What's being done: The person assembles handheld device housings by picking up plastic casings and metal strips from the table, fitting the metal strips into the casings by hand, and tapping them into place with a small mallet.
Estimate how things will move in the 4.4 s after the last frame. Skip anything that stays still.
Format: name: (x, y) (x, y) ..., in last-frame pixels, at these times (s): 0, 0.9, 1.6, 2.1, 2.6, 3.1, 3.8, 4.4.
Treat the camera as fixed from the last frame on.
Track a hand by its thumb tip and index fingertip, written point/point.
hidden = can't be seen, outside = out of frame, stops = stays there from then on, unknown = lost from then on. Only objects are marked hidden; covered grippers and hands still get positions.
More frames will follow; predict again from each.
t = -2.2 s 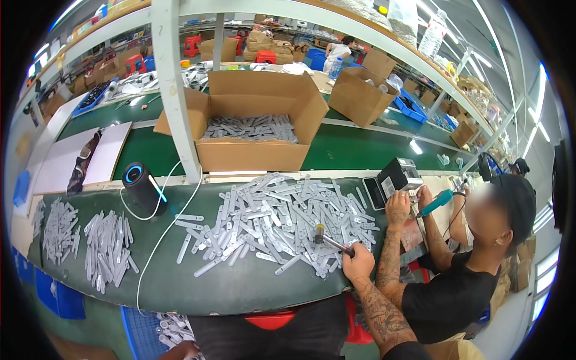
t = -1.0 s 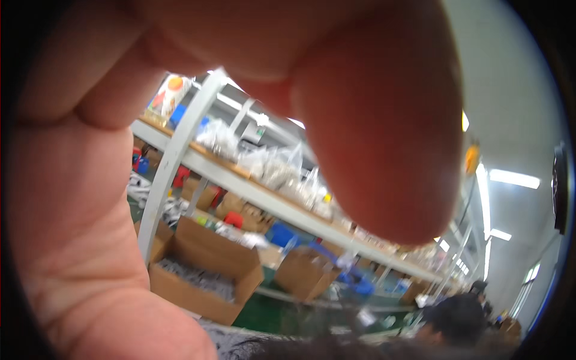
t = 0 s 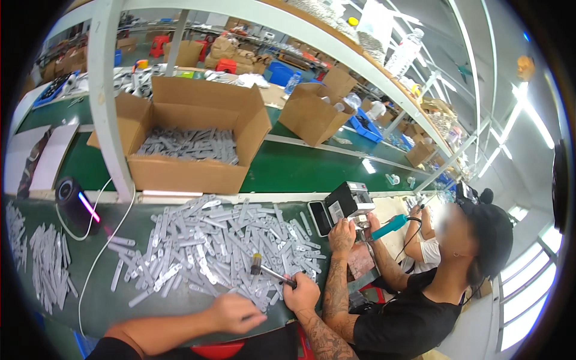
small mallet with yellow and black head: (269, 272) (269, 272) (268, 273) (313, 276) (318, 255) (272, 299) (269, 304) (268, 297)
left hand: (264, 320)/(257, 317) (259, 323)/(255, 320) (258, 322)/(256, 320) (256, 321)/(254, 319) (256, 319)/(254, 317) (256, 322)/(250, 321) (254, 325)/(243, 321) (251, 323)/(248, 323)
right hand: (285, 277)/(294, 284) (286, 278)/(295, 285) (284, 277)/(294, 285) (340, 263)/(354, 251) (333, 261)/(341, 263) (283, 286)/(296, 293) stops

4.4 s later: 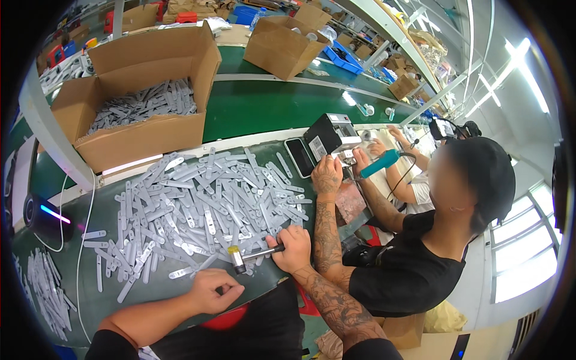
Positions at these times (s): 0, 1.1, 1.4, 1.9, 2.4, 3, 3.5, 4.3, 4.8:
small mallet with yellow and black head: (254, 255) (253, 245) (259, 239) (245, 242) (242, 241) (238, 244) (243, 247) (253, 249) (250, 246)
left hand: (240, 290)/(236, 292) outside outside outside outside outside/(270, 357) (256, 340)/(270, 330) (249, 355)/(245, 351) (251, 346)/(247, 339)
right hand: (269, 238)/(282, 244) (274, 234)/(284, 239) (272, 229)/(285, 236) (266, 232)/(276, 236) (264, 231)/(273, 235) (262, 232)/(273, 237) (265, 235)/(277, 241) stops

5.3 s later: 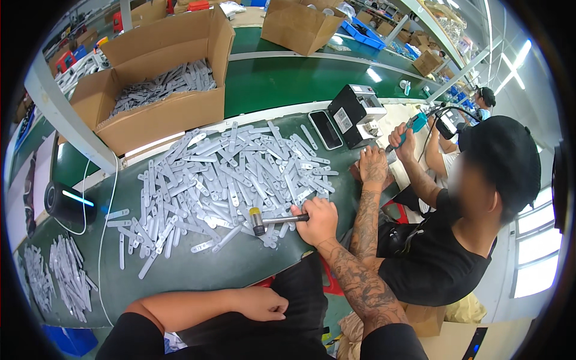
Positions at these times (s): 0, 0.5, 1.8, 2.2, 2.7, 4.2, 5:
small mallet with yellow and black head: (275, 220) (272, 221) (273, 222) (273, 221) (274, 221) (322, 222) (262, 246)
white plastic handheld device casing: hidden hidden hidden hidden (274, 167) (243, 265) (259, 277)
left hand: (280, 319)/(274, 313) (275, 270)/(259, 271) (285, 278)/(271, 277) (285, 278)/(271, 277) (285, 271)/(272, 272) (239, 281)/(234, 266) (251, 291)/(247, 281)
right hand: (293, 208)/(307, 215) (293, 208)/(307, 216) (293, 209)/(308, 216) (293, 208)/(307, 216) (293, 208)/(307, 215) (298, 234)/(302, 228) (265, 271)/(280, 263)

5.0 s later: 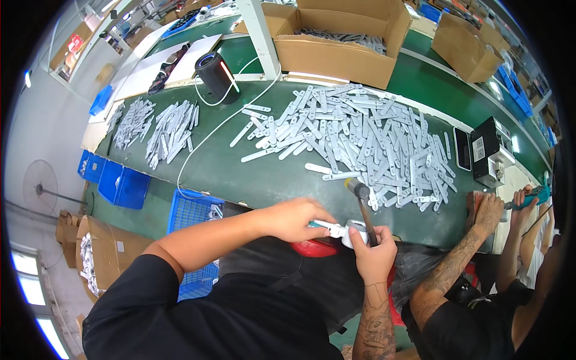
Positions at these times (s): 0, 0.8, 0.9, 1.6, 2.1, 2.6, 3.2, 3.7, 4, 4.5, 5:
small mallet with yellow and black head: (363, 206) (393, 177) (393, 176) (395, 178) (395, 177) (391, 177) (392, 227) (379, 224) (376, 224) (362, 219) (394, 214)
white plastic handheld device casing: (340, 231) (355, 206) (355, 206) (357, 211) stops
gray rounded metal strip: hidden hidden hidden (342, 194) (343, 206) (344, 204) (349, 206) (344, 203) (345, 207) stops
left hand: (326, 234)/(329, 226) (366, 177)/(370, 170) (368, 177)/(370, 171) (350, 211)/(359, 204) (351, 211)/(359, 207) (352, 212)/(353, 207) (352, 214)/(350, 208) (345, 212)/(346, 195) (333, 216)/(333, 202) (333, 217)/(335, 197) (337, 218)/(345, 190)
right hand: (351, 228)/(366, 233) (373, 205)/(392, 208) (373, 205)/(392, 208) (372, 206)/(388, 213) (372, 206)/(387, 215) (376, 207)/(390, 213) (385, 270)/(395, 246) (384, 268)/(394, 241) (379, 264)/(390, 237) (364, 260)/(371, 230) (385, 254)/(398, 233)

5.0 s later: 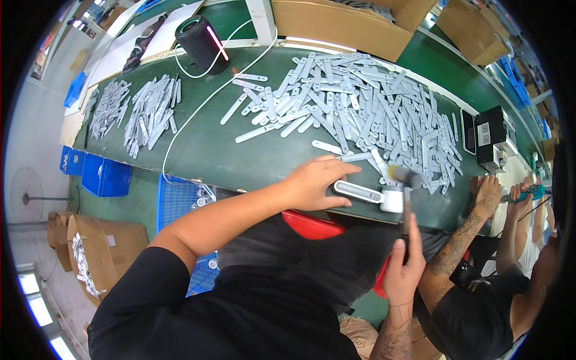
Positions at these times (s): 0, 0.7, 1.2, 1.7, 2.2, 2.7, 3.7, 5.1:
small mallet with yellow and black head: (407, 198) (445, 192) (373, 201) (367, 177) (363, 179) (361, 181) (385, 173) (396, 96)
white plastic handheld device casing: (372, 195) (189, 247) hidden hidden hidden hidden hidden hidden
white plastic handheld device casing: hidden hidden (422, 122) (422, 122) (422, 122) (422, 122) (422, 122) (351, 179)
gray rounded metal strip: (358, 191) (178, 248) hidden hidden hidden hidden hidden hidden
left hand: (347, 201)/(356, 171) (174, 241)/(178, 241) (218, 233)/(217, 229) (357, 303)/(398, 283) (443, 337)/(489, 321) unknown
right hand: (399, 241)/(410, 218) (425, 222)/(427, 211) (387, 214)/(397, 205) (389, 185)/(400, 194) (389, 184)/(400, 197) (388, 190)/(398, 200) (398, 181)/(415, 178) (407, 126)/(410, 126)

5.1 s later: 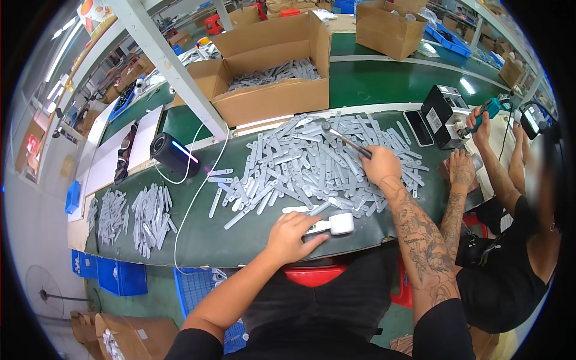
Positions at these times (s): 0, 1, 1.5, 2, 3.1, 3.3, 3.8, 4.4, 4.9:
small mallet with yellow and black head: (341, 137) (366, 212) (365, 216) (354, 215) (354, 228) (354, 231) (343, 233) (325, 238) (311, 240)
gray rounded metal strip: (220, 172) (220, 172) (221, 172) hidden (310, 233) stops
left hand: (323, 235)/(320, 219) (144, 219)/(142, 219) (219, 177)/(220, 171) (277, 203)/(281, 194) (320, 235)/(319, 229) (320, 236)/(318, 231) (308, 239)/(303, 225) (302, 245)/(295, 230) (302, 243)/(290, 215)
right hand: (360, 158)/(364, 155) (385, 207)/(391, 210) (384, 209)/(391, 214) (380, 209)/(390, 217) (375, 256)/(371, 234) (372, 265)/(369, 241) (367, 267)/(361, 243) (354, 268)/(344, 244) (342, 268)/(331, 244)

